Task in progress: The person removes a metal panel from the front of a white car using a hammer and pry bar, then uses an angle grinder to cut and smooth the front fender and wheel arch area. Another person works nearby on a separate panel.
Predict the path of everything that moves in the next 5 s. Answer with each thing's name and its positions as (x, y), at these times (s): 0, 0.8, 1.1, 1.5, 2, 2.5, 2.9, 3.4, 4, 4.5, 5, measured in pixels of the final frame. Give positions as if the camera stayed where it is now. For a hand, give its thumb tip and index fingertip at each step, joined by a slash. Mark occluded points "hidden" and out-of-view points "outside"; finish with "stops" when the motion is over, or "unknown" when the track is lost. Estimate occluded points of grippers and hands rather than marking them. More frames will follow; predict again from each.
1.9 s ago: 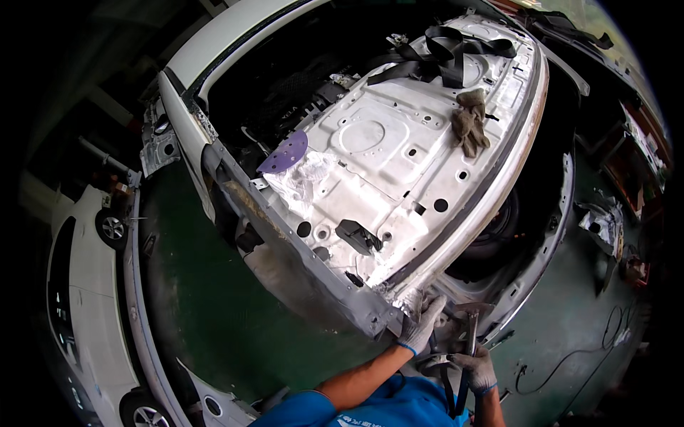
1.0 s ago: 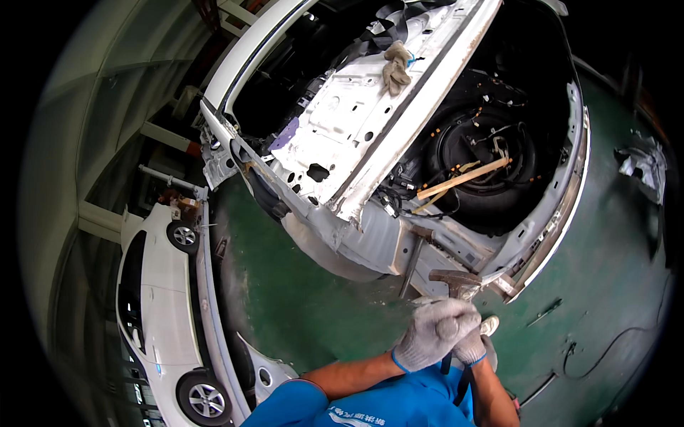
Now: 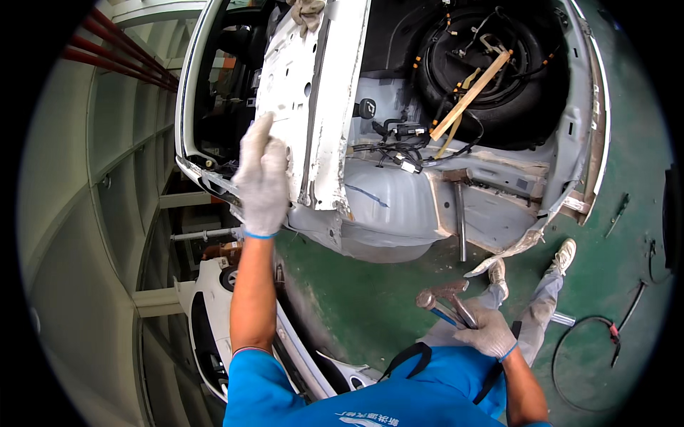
pair of metal-handled hammers: (447, 305) (444, 286) (423, 286) (416, 293) (412, 323) (412, 318) (412, 320) (409, 318) (413, 318) (413, 311) (412, 304)
left hand: (287, 139)/(275, 116) (317, 141)/(302, 112) (298, 144)/(283, 124) unknown
right hand: (458, 337)/(465, 329) (459, 318)/(464, 312) (448, 308)/(450, 301) (445, 307)/(448, 299) (448, 329)/(440, 321) (447, 321)/(439, 319) (447, 325)/(437, 321) (446, 324)/(441, 316) (450, 322)/(439, 318) (449, 316)/(444, 310) (448, 314)/(444, 302)

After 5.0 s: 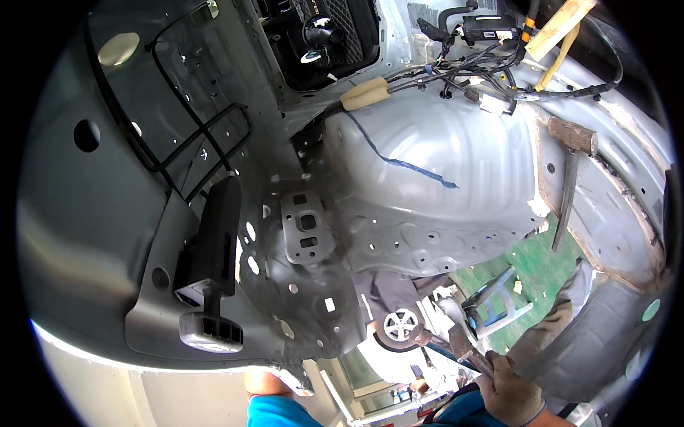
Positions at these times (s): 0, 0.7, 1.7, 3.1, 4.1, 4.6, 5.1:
pair of metal-handled hammers: (453, 348) (479, 319) (562, 324) hidden (626, 133) hidden hidden
right hand: (480, 378)/(489, 355) (492, 348)/(503, 338) (550, 339)/(557, 341) unknown

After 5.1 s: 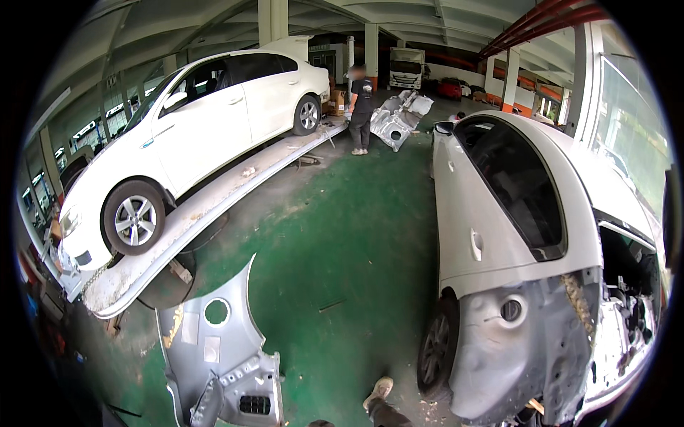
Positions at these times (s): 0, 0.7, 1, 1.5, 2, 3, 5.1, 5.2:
left hand: (330, 421)/(331, 423) (333, 336)/(331, 337) (331, 280)/(330, 286) (354, 213)/(354, 218) (356, 220)/(355, 223) (364, 152)/(363, 152) (410, 116)/(409, 116) (409, 116)/(408, 117)
right hand: outside (439, 300)/(438, 301) (437, 261)/(436, 266) (423, 205)/(424, 209) (413, 185)/(411, 186) (411, 151)/(412, 152) (428, 132)/(429, 135) (427, 132)/(428, 134)

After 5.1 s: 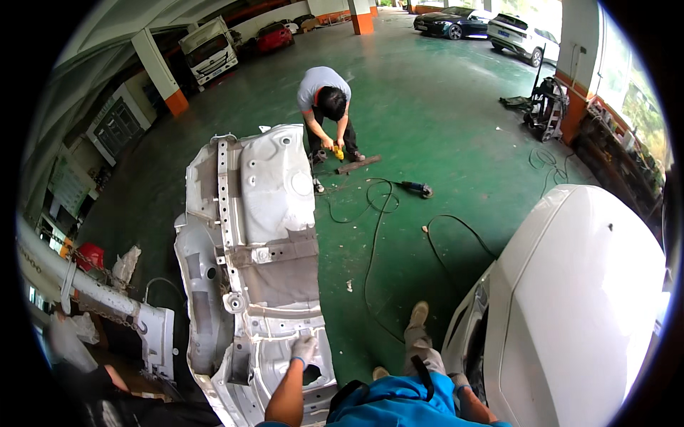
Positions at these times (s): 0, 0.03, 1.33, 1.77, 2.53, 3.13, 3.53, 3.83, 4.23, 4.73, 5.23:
blue angle grinder: (417, 189) (417, 189) (417, 189) (417, 189) (417, 189) (417, 189) (418, 209) (422, 210) (410, 199) (390, 178) (420, 161)
white power strip: (317, 185) (317, 185) (317, 185) (317, 185) (317, 185) (317, 185) (317, 185) (312, 183) (317, 177) (324, 187) (339, 160)
left hand: (315, 339)/(316, 342) (313, 343)/(314, 347) (329, 213)/(329, 216) (319, 225)/(319, 228) (323, 176)/(324, 181) (309, 194)/(306, 199) (307, 200)/(299, 206) (308, 202)/(301, 207) (313, 200)/(311, 204) (321, 213)/(317, 217) (334, 185)/(332, 192)
right hand: (440, 386)/(443, 384) (435, 383)/(439, 381) (428, 213)/(428, 213) (405, 193)/(405, 195) (392, 164)/(392, 167) (402, 187)/(400, 190) (421, 199)/(419, 211) (422, 201)/(421, 208) (410, 195)/(410, 199) (392, 179)/(389, 184) (420, 162)/(419, 167)

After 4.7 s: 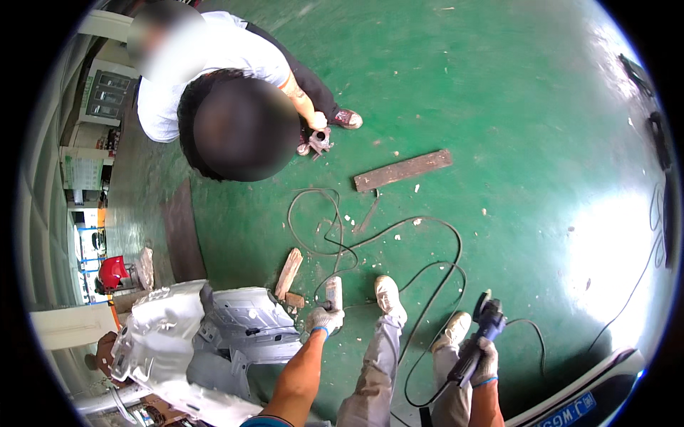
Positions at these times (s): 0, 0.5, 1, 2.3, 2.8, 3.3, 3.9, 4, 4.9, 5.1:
blue angle grinder: (481, 337) outside hidden hidden hidden hidden hidden hidden hidden hidden
white power strip: (333, 300) (344, 363) (333, 417) outside outside outside outside outside outside outside
left hand: (337, 314)/(331, 315) (346, 361)/(344, 358) (338, 399)/(329, 405) outside outside outside outside outside outside outside
right hand: (482, 341)/(474, 338) outside unknown

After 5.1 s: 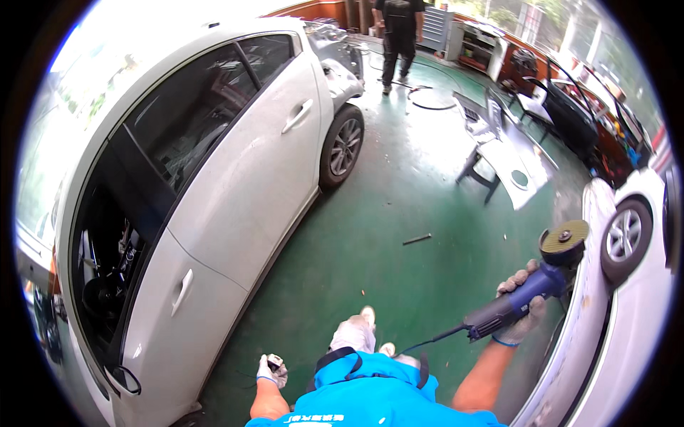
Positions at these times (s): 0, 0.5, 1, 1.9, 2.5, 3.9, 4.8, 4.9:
blue angle grinder: (527, 297) (502, 130) (441, 90) (385, 145) (383, 140) (383, 139) (384, 130) (387, 129)
white power strip: (275, 364) (313, 279) (327, 240) (342, 255) (360, 204) hidden hidden hidden
left hand: (263, 355)/(272, 361) (301, 284)/(310, 284) (312, 250)/(323, 249) (342, 251)/(346, 259) (338, 191)/(339, 192) (374, 138)/(370, 140) (395, 143)/(382, 140) (396, 144)/(383, 139)
right hand: (536, 300)/(533, 265) (505, 126)/(502, 116) (441, 86)/(437, 84) (386, 138)/(380, 140) (384, 136)/(376, 139) (381, 135)/(377, 137) (385, 126)/(378, 127) (387, 125)/(381, 126)

